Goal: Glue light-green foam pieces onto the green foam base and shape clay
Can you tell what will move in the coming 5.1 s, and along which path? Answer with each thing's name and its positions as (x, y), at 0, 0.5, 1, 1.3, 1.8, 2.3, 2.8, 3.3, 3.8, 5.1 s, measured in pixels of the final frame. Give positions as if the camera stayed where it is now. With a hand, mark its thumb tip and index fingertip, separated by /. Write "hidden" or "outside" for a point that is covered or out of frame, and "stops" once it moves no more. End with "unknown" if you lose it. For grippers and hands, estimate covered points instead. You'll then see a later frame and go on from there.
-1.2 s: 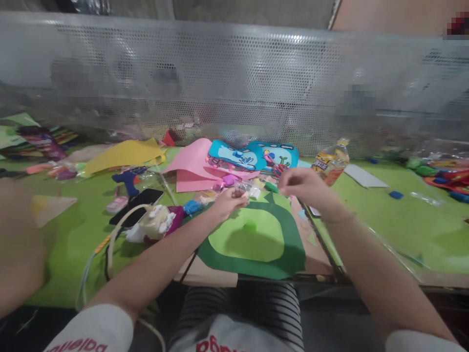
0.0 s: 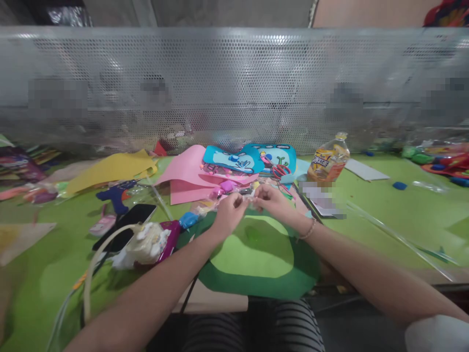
small clear plastic bag of peach clay: (249, 198) (252, 200) (253, 200) (254, 201) (252, 204) (250, 207) (252, 213) (253, 209) (253, 215) (255, 205)
left hand: (248, 201)/(243, 210) (249, 212)/(248, 213) (249, 198)/(250, 197) (249, 201)/(248, 193) (246, 195)/(246, 198) (247, 200)/(248, 204) (249, 205)/(248, 210) (251, 200)/(250, 209) (252, 200)/(250, 210) (249, 204)/(251, 196)
right hand: (250, 204)/(257, 204) (263, 207)/(248, 205) (258, 202)/(249, 199) (260, 206)/(249, 197) (262, 205)/(249, 202) (261, 213)/(243, 207) (260, 217)/(243, 215) (261, 215)/(248, 217) (263, 217)/(247, 214) (259, 212)/(246, 201)

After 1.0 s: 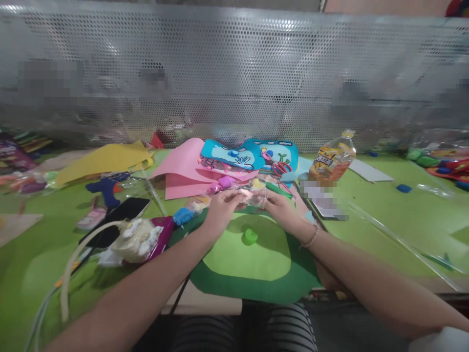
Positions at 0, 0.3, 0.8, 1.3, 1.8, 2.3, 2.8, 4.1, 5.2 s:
small clear plastic bag of peach clay: (251, 198) (251, 199) (250, 202) (248, 205) (250, 212) (250, 208) (250, 214) (253, 203) (243, 224)
left hand: (247, 196)/(248, 194) (246, 199)/(246, 190) (243, 193)/(244, 196) (245, 197)/(245, 202) (247, 203)/(245, 209) (248, 198)/(248, 207) (250, 198)/(247, 208) (246, 202)/(248, 194) (254, 213)/(253, 219)
right hand: (256, 200)/(247, 196) (258, 205)/(247, 195) (260, 203)/(246, 200) (259, 212)/(240, 205) (258, 216)/(240, 214) (259, 214)/(244, 216) (260, 216)/(244, 212) (257, 211)/(243, 198) (254, 235)/(233, 229)

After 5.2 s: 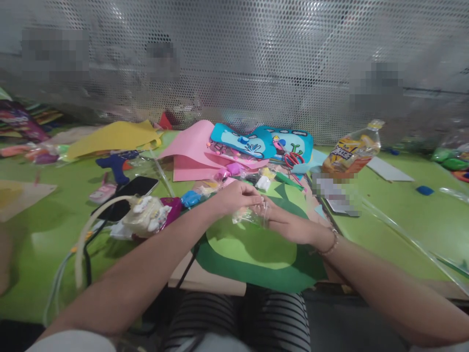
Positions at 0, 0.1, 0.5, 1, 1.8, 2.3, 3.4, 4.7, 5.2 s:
small clear plastic bag of peach clay: (251, 211) (251, 213) (252, 207) (256, 199) (258, 196) (255, 204) (248, 205) (258, 199) (260, 194)
left hand: (264, 201)/(262, 207) (264, 200)/(263, 206) (258, 186)/(255, 195) (257, 191)/(255, 195) (252, 185)/(255, 183) (258, 195)/(260, 195) (257, 186)/(257, 188) stops
right hand: (262, 223)/(241, 215) (263, 221)/(242, 213) (266, 217)/(243, 204) (269, 211)/(245, 201) (274, 208)/(249, 188) (266, 218)/(243, 198) (262, 221)/(238, 201) (256, 209)/(244, 199) (264, 202)/(250, 187)

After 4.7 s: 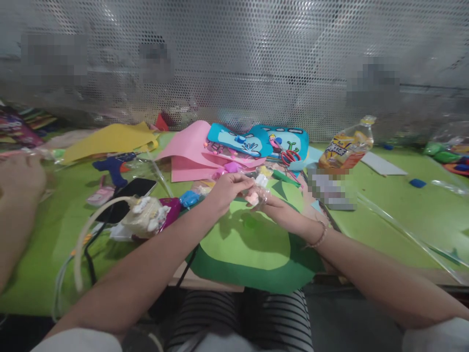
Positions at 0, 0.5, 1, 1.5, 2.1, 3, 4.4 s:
small clear plastic bag of peach clay: (256, 197) (258, 191) (257, 195) (257, 189) (260, 180) (258, 181) (260, 193)
left hand: (257, 183)/(253, 187) (256, 180)/(253, 187) (252, 178)/(250, 187) (247, 172)/(248, 179) (251, 182)/(247, 180) (260, 189)/(252, 185) (255, 187)/(245, 201)
right hand: (254, 205)/(242, 196) (262, 198)/(248, 185) (260, 202)/(248, 205) (260, 199)/(248, 179) (270, 190)/(263, 182) (262, 194)/(257, 186) (260, 193)/(263, 202)

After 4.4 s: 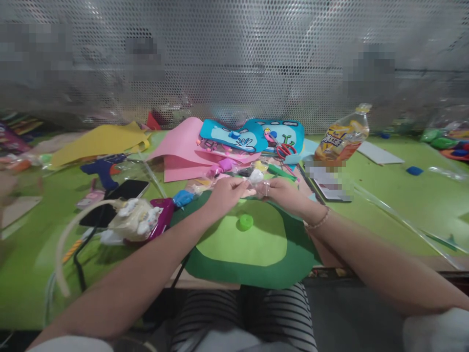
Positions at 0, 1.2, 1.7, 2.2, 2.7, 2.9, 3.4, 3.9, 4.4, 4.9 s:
small clear plastic bag of peach clay: (254, 189) (253, 181) (253, 193) (254, 200) (265, 210) (264, 201) (254, 185) (252, 188) (256, 189) (254, 192)
left hand: (249, 184)/(239, 198) (241, 172)/(237, 188) (249, 178)/(234, 196) (242, 173)/(247, 172) (260, 221)/(263, 194) (263, 208)/(253, 185) (251, 187)/(247, 186) (251, 193)/(242, 189) (259, 189)/(255, 188) (255, 194)/(251, 194)
right hand: (253, 189)/(257, 198) (259, 181)/(259, 188) (247, 195)/(242, 194) (253, 206)/(252, 208) (269, 200)/(262, 207) (266, 188)/(259, 196) (254, 187)/(263, 202) (258, 190)/(267, 202) (262, 188)/(270, 196) (260, 194)/(269, 202)

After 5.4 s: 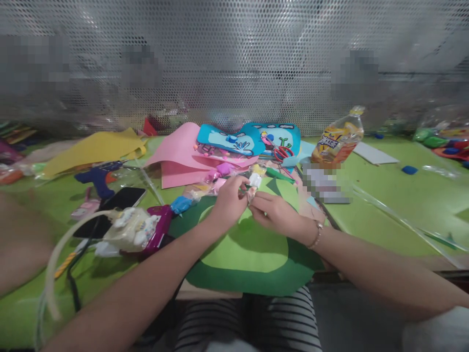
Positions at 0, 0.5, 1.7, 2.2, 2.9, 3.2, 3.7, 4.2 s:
left hand: (250, 191)/(250, 186) (243, 191)/(244, 191) (248, 185)/(247, 193) (250, 186)/(251, 186) (243, 198)/(246, 197) (245, 197)/(243, 200) (247, 193)/(249, 195) (242, 186)/(243, 186)
right hand: (253, 208)/(254, 216) (258, 192)/(261, 190) (261, 197)/(257, 197) (263, 194)/(261, 194) (259, 202)/(255, 206) (260, 200)/(255, 203) (262, 198)/(257, 200) (262, 193)/(260, 194)

